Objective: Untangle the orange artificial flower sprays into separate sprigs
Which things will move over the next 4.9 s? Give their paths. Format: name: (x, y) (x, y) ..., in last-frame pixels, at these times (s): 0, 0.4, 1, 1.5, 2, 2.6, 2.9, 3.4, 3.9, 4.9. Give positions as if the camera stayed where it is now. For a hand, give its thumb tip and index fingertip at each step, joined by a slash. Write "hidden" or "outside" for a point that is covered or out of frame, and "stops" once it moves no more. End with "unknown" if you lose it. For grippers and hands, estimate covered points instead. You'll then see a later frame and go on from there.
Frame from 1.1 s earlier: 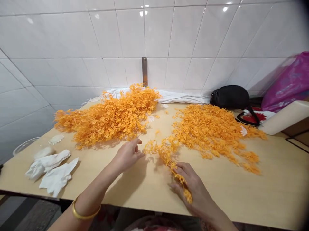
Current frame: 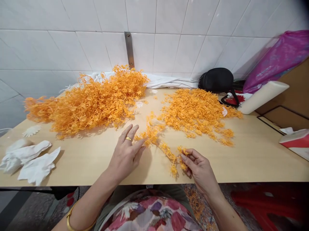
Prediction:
tangled orange flower spray: (162, 146) (162, 144) (157, 144) (158, 144) (153, 135) (146, 112) (146, 113) (147, 113) (147, 113) (154, 116)
left hand: (142, 147)/(145, 144) (163, 165)/(164, 174) (162, 159)/(165, 155) (161, 158)/(162, 161) (164, 147)/(163, 152) (153, 114)/(150, 117) (155, 114)/(152, 119) (155, 113)/(152, 119) (158, 118)/(155, 122) (156, 116)/(155, 119)
right hand: (181, 156)/(183, 155) (179, 152)/(179, 149) (172, 153)/(164, 151) (172, 155)/(170, 152) (166, 147)/(166, 149) (152, 119)/(152, 119) (155, 120)/(151, 122) (165, 106)/(164, 103) (153, 114)/(153, 115) (157, 113)/(158, 120)

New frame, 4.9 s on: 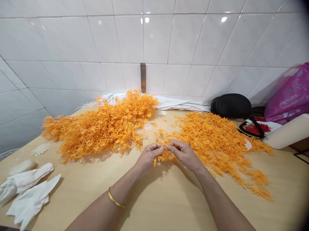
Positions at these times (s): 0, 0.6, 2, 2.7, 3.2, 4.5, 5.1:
tangled orange flower spray: (164, 148) (161, 148) (156, 139) (162, 143) (163, 146) (162, 141) (159, 137)
left hand: (166, 149)/(165, 151) (159, 144)/(158, 147) (153, 142)/(150, 141) (159, 143)/(158, 143) (165, 150)/(160, 148) (160, 145)/(161, 148) (159, 143)/(158, 146)
right hand: (168, 146)/(169, 152) (194, 137)/(191, 132) (170, 145)/(169, 149) (167, 144)/(168, 148) (165, 145)/(164, 151) (167, 144)/(168, 148) (159, 156)/(154, 159)

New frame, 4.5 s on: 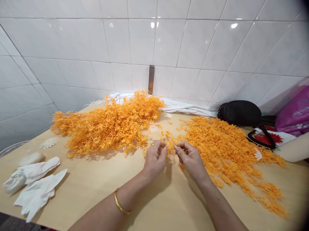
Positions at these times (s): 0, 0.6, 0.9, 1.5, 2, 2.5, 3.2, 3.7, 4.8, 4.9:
tangled orange flower spray: (169, 144) (167, 139) (164, 141) (165, 141) (166, 145) (168, 148) (167, 153) (168, 147) (172, 147) (172, 148)
small orange flower sprig: hidden hidden (156, 168) (184, 160) hidden hidden (185, 171) stops
left hand: (167, 148)/(168, 151) (166, 145)/(165, 148) (160, 138)/(160, 143) (167, 146)/(167, 144) (164, 144)/(163, 142) (169, 145)/(166, 153) (166, 144)/(162, 151) (156, 140)/(155, 142) (170, 147)/(171, 152) (171, 146)/(172, 151)
right hand: (175, 147)/(175, 151) (165, 159)/(160, 162) (161, 170)/(156, 173) (178, 146)/(177, 142) (168, 156)/(165, 151) (170, 150)/(172, 148) (203, 139)/(202, 138) (181, 145)/(181, 145) (172, 147)/(172, 153) (175, 144)/(175, 151)

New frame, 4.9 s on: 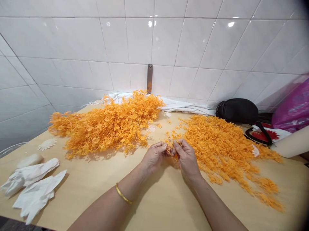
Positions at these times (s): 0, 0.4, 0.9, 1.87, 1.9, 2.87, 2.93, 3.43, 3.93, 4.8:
tangled orange flower spray: (171, 146) (167, 140) (168, 141) (165, 131) (166, 130) (167, 125) (167, 124) (171, 125) (170, 125) (166, 126)
left hand: (170, 145)/(171, 149) (158, 142)/(158, 143) (155, 136)/(155, 144) (167, 138)/(165, 132) (168, 136)/(165, 130) (165, 125)/(162, 123) (166, 126)/(162, 123) (168, 128)/(166, 123) (167, 127)/(165, 126) (163, 124)/(162, 124)
right hand: (174, 142)/(175, 149) (215, 134)/(215, 134) (180, 141)/(180, 152) (168, 128)/(167, 128) (169, 127)/(167, 127) (171, 124)/(170, 124) (169, 125)/(169, 125) (175, 124)/(177, 129) (177, 123)/(177, 126) (171, 123)/(172, 126)

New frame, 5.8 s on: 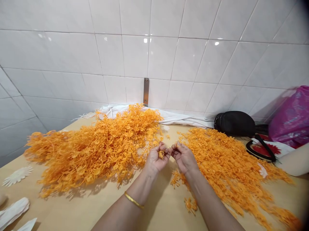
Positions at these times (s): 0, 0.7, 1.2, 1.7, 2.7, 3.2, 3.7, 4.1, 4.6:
tangled orange flower spray: (163, 153) (162, 146) (166, 148) (166, 154) (170, 150) (171, 153) (173, 145) (170, 146) (168, 148)
left hand: (163, 144)/(162, 143) (162, 143)/(162, 143) (165, 145)/(164, 146) (164, 145)/(163, 148) (171, 152)/(171, 153) (167, 146)/(169, 146) (179, 149)/(175, 148) (181, 152)/(177, 153) (171, 146)/(169, 143)
right hand: (175, 141)/(177, 147) (161, 152)/(167, 155) (167, 153)/(168, 150) (167, 155)/(170, 162) (172, 148)/(176, 150) (176, 149)/(180, 152) (177, 143)/(179, 149) (179, 140)/(182, 146) (197, 139)/(198, 140)

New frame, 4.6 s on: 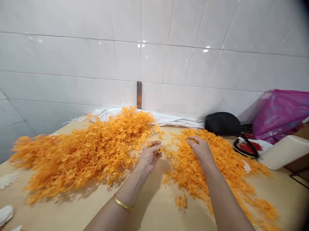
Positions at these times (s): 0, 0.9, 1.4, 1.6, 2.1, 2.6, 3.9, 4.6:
tangled orange flower spray: (158, 149) (156, 148) (150, 150) (151, 150) (166, 146) (159, 144) (159, 147) (160, 154)
left hand: (161, 147)/(159, 143) (155, 145)/(153, 143) (154, 143)/(153, 139) (155, 145)/(153, 140) (168, 151)/(161, 152) (161, 145)/(156, 149) (161, 145)/(158, 150) (162, 151)/(163, 149)
right hand: (186, 140)/(187, 140) (158, 150)/(159, 156) (170, 147)/(168, 145) (168, 153)/(166, 144) (168, 149)/(170, 151) (169, 142)/(167, 147) (163, 146)/(164, 151) (185, 139)/(185, 142)

